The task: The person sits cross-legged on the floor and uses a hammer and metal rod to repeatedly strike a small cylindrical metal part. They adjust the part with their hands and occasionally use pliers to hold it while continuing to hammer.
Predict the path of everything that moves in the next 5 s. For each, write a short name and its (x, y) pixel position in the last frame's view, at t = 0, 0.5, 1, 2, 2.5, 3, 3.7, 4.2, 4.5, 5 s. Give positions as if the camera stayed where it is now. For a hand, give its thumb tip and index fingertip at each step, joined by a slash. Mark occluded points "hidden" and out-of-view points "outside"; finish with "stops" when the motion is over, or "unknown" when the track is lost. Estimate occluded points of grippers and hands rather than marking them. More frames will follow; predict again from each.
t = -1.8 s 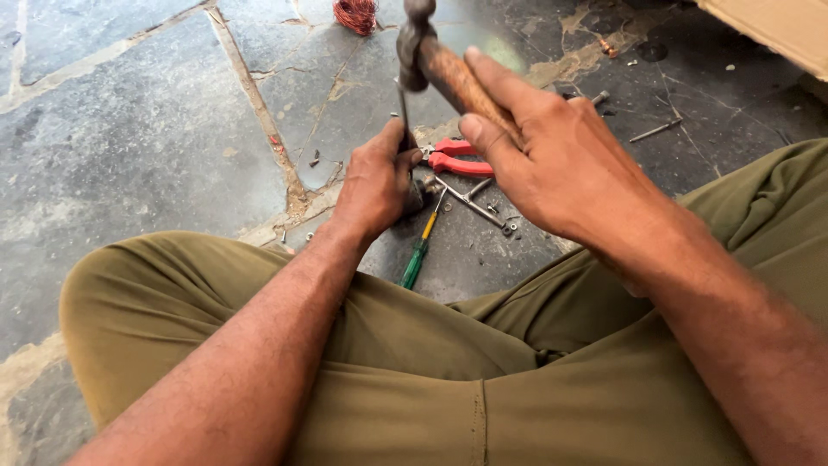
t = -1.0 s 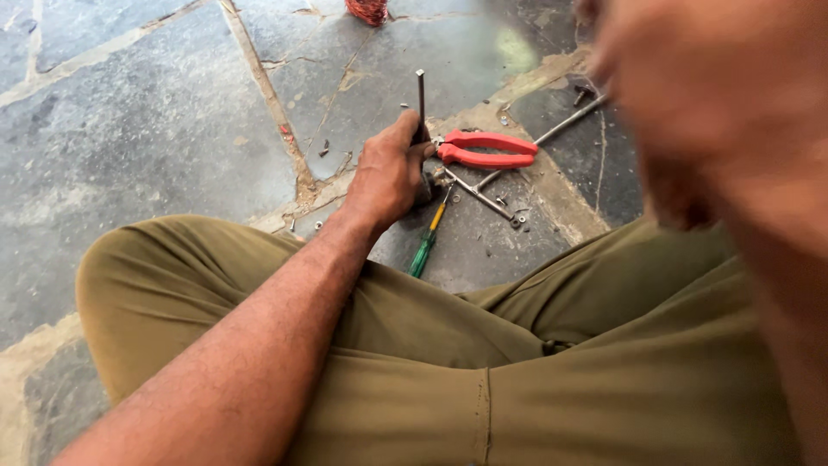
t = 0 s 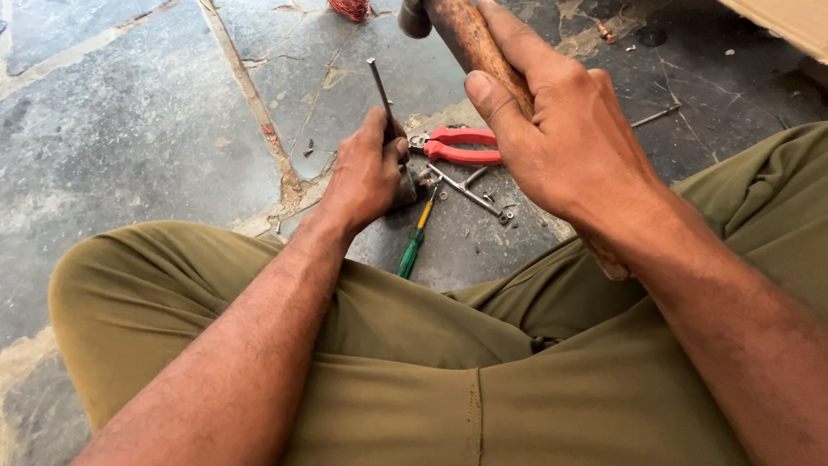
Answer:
ball-peen hammer with wooden handle: hidden hidden hidden hidden hidden hidden (453, 94) hidden hidden (470, 123)
thin metal punch rod: (386, 104) (405, 115) (403, 114) (403, 112) (402, 124) (405, 121) (403, 119) (406, 124) (399, 121) (375, 105)
left hand: (400, 141)/(392, 136) (410, 150)/(400, 140) (408, 151)/(397, 143) (413, 149)/(404, 139) (412, 154)/(404, 139) (413, 157)/(401, 145) (409, 151)/(400, 142) (407, 155)/(401, 144) (404, 155)/(396, 145) (396, 139)/(390, 136)
right hand: (479, 86)/outside (459, 104)/(464, 24) (452, 95)/(470, 59) (485, 91)/(488, 8) (459, 107)/(461, 33) (455, 106)/(467, 32) (454, 130)/(464, 60) (456, 92)/(476, 25) (493, 23)/outside (474, 137)/(487, 104)

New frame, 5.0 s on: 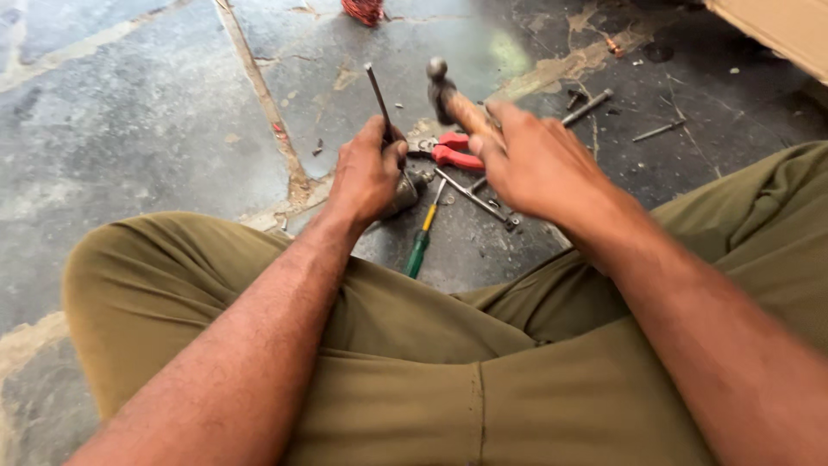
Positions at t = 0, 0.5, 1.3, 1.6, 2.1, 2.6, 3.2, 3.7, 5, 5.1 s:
ball-peen hammer with wooden handle: (483, 129) (486, 158) (501, 210) stops
thin metal punch rod: (382, 107) (415, 100) (485, 119) (490, 115) (485, 102) (460, 117) (447, 133) (521, 74) (453, 108) (452, 115)
small cylindrical metal part: (405, 192) (411, 188) (408, 176) (405, 180) (431, 140) (424, 140) (429, 137) (425, 120) (409, 124) (411, 125)
left hand: (402, 142)/(395, 138) (422, 147)/(411, 144) (417, 204)/(394, 148) (413, 209)/(387, 168) (437, 165)/(421, 117) (438, 160)/(418, 118) (445, 152)/(423, 111) (450, 135)/(415, 100) (439, 130)/(406, 113) (437, 134)/(415, 128)
right hand: (479, 141)/(493, 109) (454, 141)/(475, 103) (499, 88)/(484, 118) (503, 86)/(485, 119) (447, 132)/(467, 118) (450, 136)/(459, 117) (458, 145)/(473, 122) (513, 75)/(512, 90) (444, 99)/(441, 103) (437, 109)/(435, 110)

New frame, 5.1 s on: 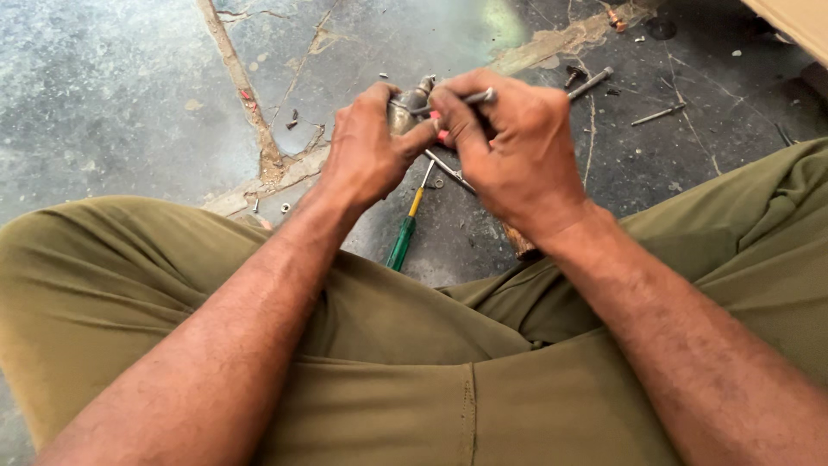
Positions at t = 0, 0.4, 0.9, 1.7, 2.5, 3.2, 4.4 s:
ball-peen hammer with wooden handle: (512, 233) (512, 233) (512, 233) (512, 233) (488, 164) (549, 130) (449, 172)
thin metal punch rod: (453, 104) (435, 146) (452, 131) (437, 107) (395, 94) (398, 110) (396, 135)
small cylindrical metal part: (405, 111) (402, 139) (405, 175) (399, 184) stops
left hand: (432, 123)/(408, 114) (425, 150)/(393, 136) (420, 201)/(414, 155) (421, 135)/(428, 117) (408, 123)/(404, 120) (404, 137)/(398, 128) (400, 140)/(400, 131)
right hand: (436, 97)/(433, 98) (424, 144)/(433, 139) (440, 96)/(435, 119) (419, 96)/(427, 108) (461, 155)/(493, 110) (492, 33)/(507, 68) (443, 185)/(445, 147)

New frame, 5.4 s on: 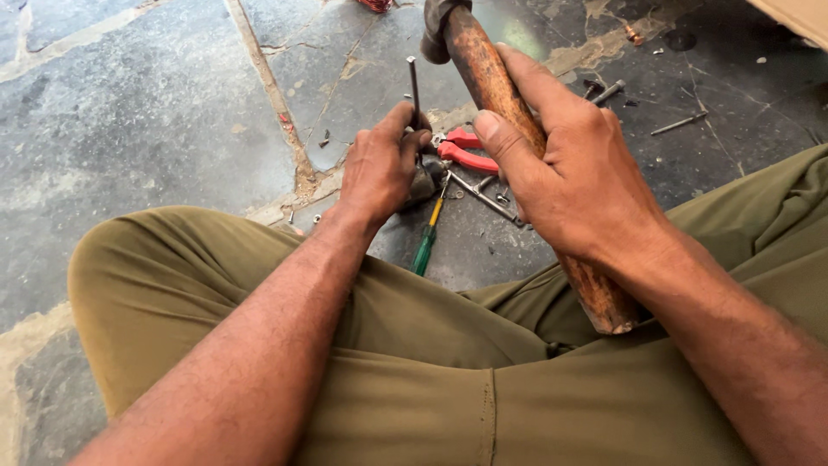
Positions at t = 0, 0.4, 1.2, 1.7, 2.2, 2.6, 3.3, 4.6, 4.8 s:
ball-peen hammer with wooden handle: (517, 129) (518, 124) (497, 126) (507, 130) (521, 131) (508, 127) (567, 88) (502, 180) (504, 186)
thin metal punch rod: (417, 106) (414, 109) (422, 112) (420, 113) (405, 107) (414, 113) (420, 115) (426, 114) (437, 113)
left hand: (422, 134)/(420, 128) (422, 134)/(419, 127) (426, 141)/(419, 130) (422, 141)/(418, 133) (419, 134)/(416, 130) (423, 139)/(414, 132) (427, 143)/(421, 135) (435, 142)/(428, 142) (441, 153)/(436, 148)
right hand: (487, 125)/(498, 50) (485, 115)/(493, 39) (464, 111)/(468, 43) (467, 107)/(471, 60) (492, 119)/(496, 58) (477, 120)/(484, 47) (518, 46)/(536, 56) (471, 152)/(493, 121) (435, 120)/(454, 83)

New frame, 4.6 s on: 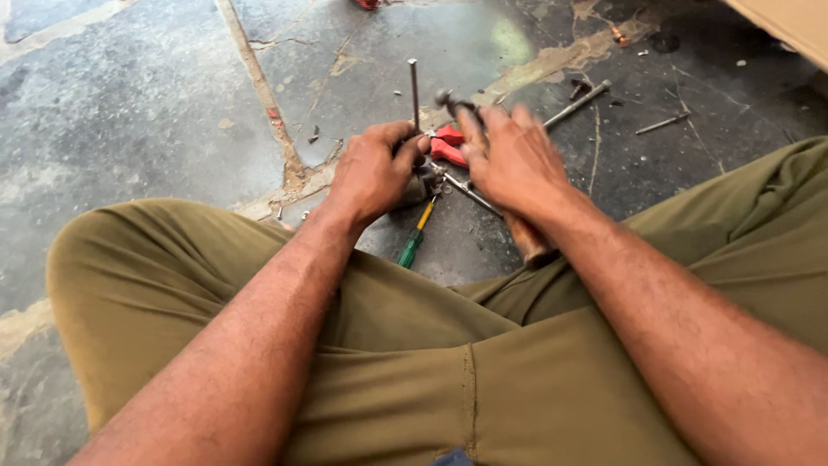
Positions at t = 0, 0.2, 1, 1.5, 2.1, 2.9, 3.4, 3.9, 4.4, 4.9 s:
ball-peen hammer with wooden handle: (492, 175) (493, 181) (493, 181) (493, 181) (493, 181) (493, 181) (493, 181) (506, 162) (535, 106) hidden
thin metal punch rod: (415, 109) (426, 108) (519, 138) (464, 121) (455, 133) (455, 125) (440, 114) (437, 110) (444, 117) (438, 119)
small cylindrical metal part: (413, 189) (419, 187) (436, 199) (433, 191) (436, 191) (428, 204) stops
left hand: (425, 137)/(419, 137) (432, 148)/(427, 143) (425, 220)/(448, 177) (436, 190)/(434, 145) (442, 204)/(442, 164) (442, 170)/(440, 145) (442, 154)/(441, 143) (440, 148)/(432, 141) (442, 153)/(439, 137) (438, 157)/(443, 134)
right hand: (462, 147)/(484, 116) (425, 114)/(443, 77) (543, 78)/(521, 107) (467, 72)/(472, 84) (449, 88)/(455, 95) (456, 89)/(459, 97) (483, 106)/(505, 100) (486, 101)/(479, 140) (497, 61)/(502, 49) (494, 150)/(520, 38)

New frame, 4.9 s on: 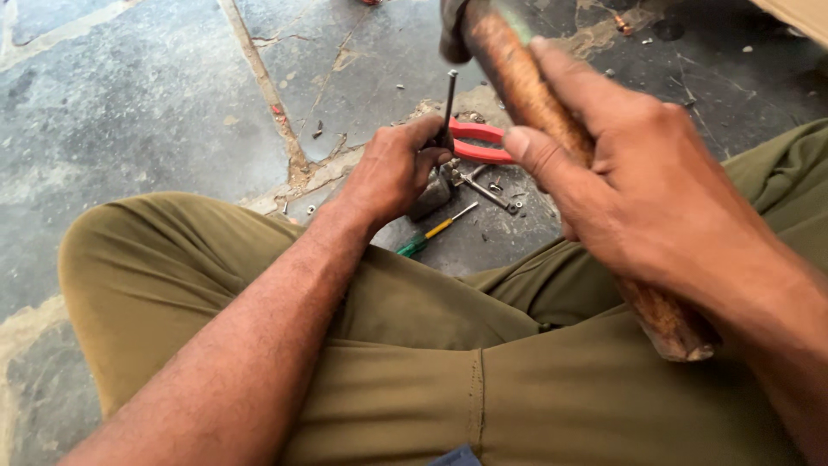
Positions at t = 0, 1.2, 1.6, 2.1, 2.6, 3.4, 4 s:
ball-peen hammer with wooden handle: hidden (576, 107) (568, 122) (575, 122) (568, 128) (566, 125) (554, 154)
thin metal punch rod: (448, 114) (429, 97) (443, 105) (442, 108) (452, 110) (453, 113) (437, 136)
left hand: (447, 152)/(452, 128) (439, 141)/(433, 129) (444, 146)/(435, 136) (446, 146)/(437, 136) (451, 154)/(444, 138) (451, 156)/(455, 134) (441, 159)/(448, 140)
right hand: (507, 140)/(536, 30) (518, 151)/(541, 63) (512, 151)/(531, 63) (516, 148)/(542, 56) (517, 144)/(541, 52) (517, 138)/(550, 49) (527, 155)/(531, 85)

